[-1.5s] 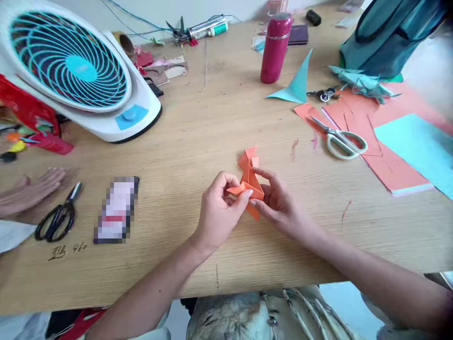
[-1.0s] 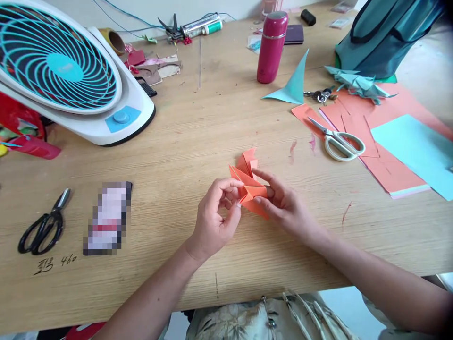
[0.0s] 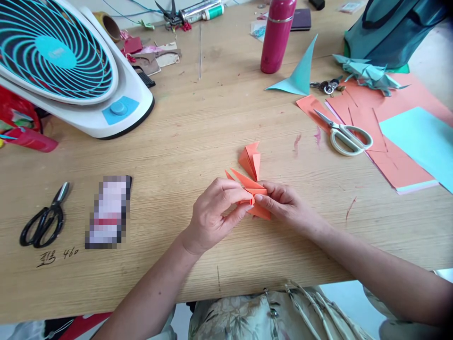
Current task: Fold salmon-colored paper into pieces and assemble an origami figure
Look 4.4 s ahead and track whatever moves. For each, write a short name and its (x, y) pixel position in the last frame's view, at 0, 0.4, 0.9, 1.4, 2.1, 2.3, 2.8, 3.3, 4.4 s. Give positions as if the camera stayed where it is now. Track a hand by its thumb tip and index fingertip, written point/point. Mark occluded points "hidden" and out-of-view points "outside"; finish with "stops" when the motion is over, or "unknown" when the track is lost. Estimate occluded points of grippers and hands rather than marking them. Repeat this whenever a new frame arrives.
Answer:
left hand: (250, 203)/(252, 201) (251, 208)/(249, 208) (250, 208)/(247, 207) (251, 208)/(247, 207) (251, 200)/(246, 197) (249, 199)/(245, 201) (242, 195)/(240, 201) (244, 198)/(241, 196) (250, 203)/(247, 196)
right hand: (253, 201)/(244, 202) (251, 203)/(243, 204) (252, 200)/(240, 200) (255, 196)/(240, 200) (254, 195)/(236, 199) (255, 195)/(237, 200) (252, 196)/(234, 195) (246, 214)/(241, 204) (246, 214)/(250, 214)

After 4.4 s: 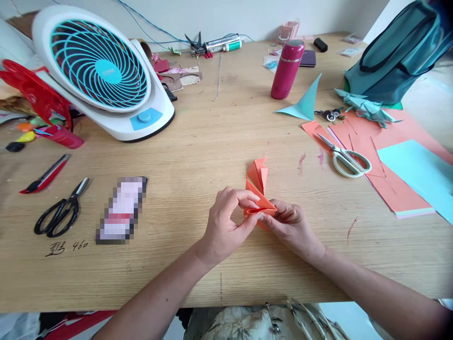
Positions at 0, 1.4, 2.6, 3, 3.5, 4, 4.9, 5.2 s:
partly folded salmon paper piece: (260, 204) (254, 207) (257, 203) (259, 195) (256, 198) (248, 196) (256, 243) (255, 229)
left hand: (259, 211)/(257, 204) (258, 206)/(254, 215) (248, 197)/(247, 208) (260, 206)/(250, 193) (259, 208)/(256, 206) (250, 199)/(249, 200) (252, 243)/(259, 250) (248, 228)/(256, 231)
right hand: (255, 221)/(258, 221) (250, 220)/(261, 226) (257, 213)/(252, 218) (260, 209)/(258, 212) (255, 216)/(262, 219) (262, 207)/(258, 208) (269, 225)/(261, 220) (265, 221)/(255, 221)

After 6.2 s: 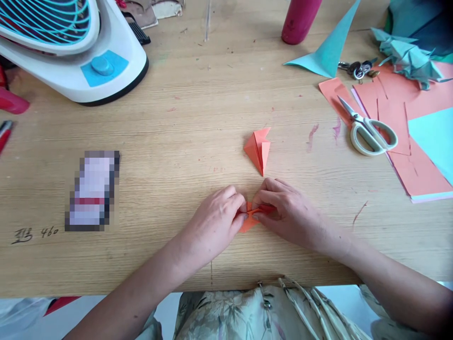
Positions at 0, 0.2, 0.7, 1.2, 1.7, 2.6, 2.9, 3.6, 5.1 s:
left hand: (240, 212)/(240, 220) (240, 213)/(242, 219) (237, 225)/(243, 224) (236, 230)/(247, 221) (232, 234)/(246, 220) (240, 227)/(249, 223) (251, 221)/(250, 221) (249, 218)/(249, 221) (244, 214)/(243, 219)
right hand: (258, 210)/(259, 215) (258, 211)/(257, 216) (271, 221)/(259, 221) (289, 225)/(272, 224) (272, 235)/(255, 214) (268, 221)/(258, 222) (265, 223)/(259, 223) (263, 219)/(258, 221) (273, 231)/(255, 222)

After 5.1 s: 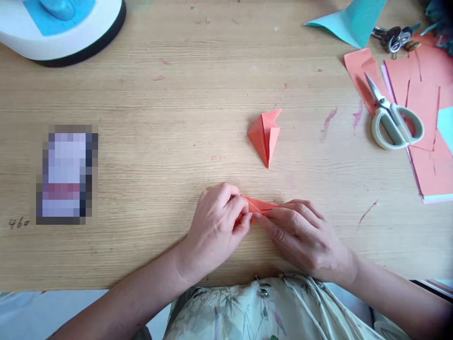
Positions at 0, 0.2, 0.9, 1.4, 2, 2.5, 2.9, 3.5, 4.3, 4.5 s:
partly folded salmon paper piece: (256, 209) (255, 209) (253, 211) (254, 211) (258, 209) (259, 210) (261, 211) (263, 208) (277, 187) (276, 182)
left hand: (244, 210)/(243, 215) (244, 210)/(243, 215) (235, 208)/(242, 215) (238, 210)/(247, 215) (241, 210)/(248, 211) (242, 210)/(248, 212) (248, 214)/(252, 215) (247, 203)/(251, 212) (270, 192)/(264, 190) (266, 191)/(260, 188)
right hand: (275, 229)/(256, 219) (272, 229)/(256, 218) (275, 228)/(260, 217) (278, 230)/(261, 219) (279, 231)/(260, 220) (282, 232)/(266, 222) (282, 221)/(277, 221) (301, 207)/(293, 199) (281, 212)/(272, 211) (288, 207)/(279, 217)

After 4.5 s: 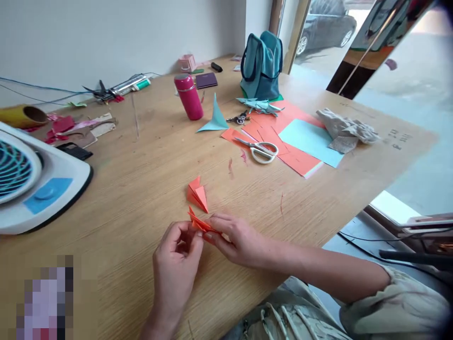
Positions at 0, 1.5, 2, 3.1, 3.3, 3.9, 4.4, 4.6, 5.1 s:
partly folded salmon paper piece: (200, 224) (202, 234) (197, 235) (206, 238) (210, 242) (214, 246) stops
left hand: (199, 232)/(197, 232) (206, 236)/(204, 229) (202, 236)/(202, 234) (188, 245)/(188, 234) (197, 248)/(201, 245) (206, 249)/(210, 252) (204, 253)/(209, 255) stops
right hand: (208, 235)/(208, 245) (211, 242)/(214, 241) (204, 245)/(215, 243) (215, 240)/(222, 243) (217, 245)/(222, 248) (216, 244)/(220, 251) (216, 244)/(221, 252) stops

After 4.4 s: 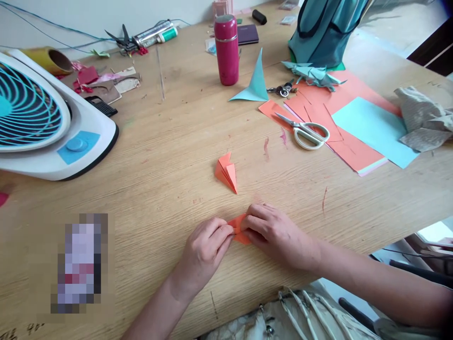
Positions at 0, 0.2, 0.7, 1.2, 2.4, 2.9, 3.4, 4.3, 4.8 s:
left hand: (229, 234)/(234, 236) (228, 234)/(233, 234) (228, 231)/(232, 234) (228, 229)/(230, 235) (228, 229)/(229, 236) (227, 230)/(229, 235) (226, 231)/(232, 232) (229, 226)/(233, 231) (230, 224)/(233, 226)
right hand: (244, 228)/(248, 236) (243, 228)/(247, 235) (241, 226)/(245, 234) (244, 228)/(245, 235) (252, 238)/(242, 233) (257, 238)/(246, 235) (261, 245)/(245, 235) (257, 237)/(245, 235) (257, 237)/(240, 231)

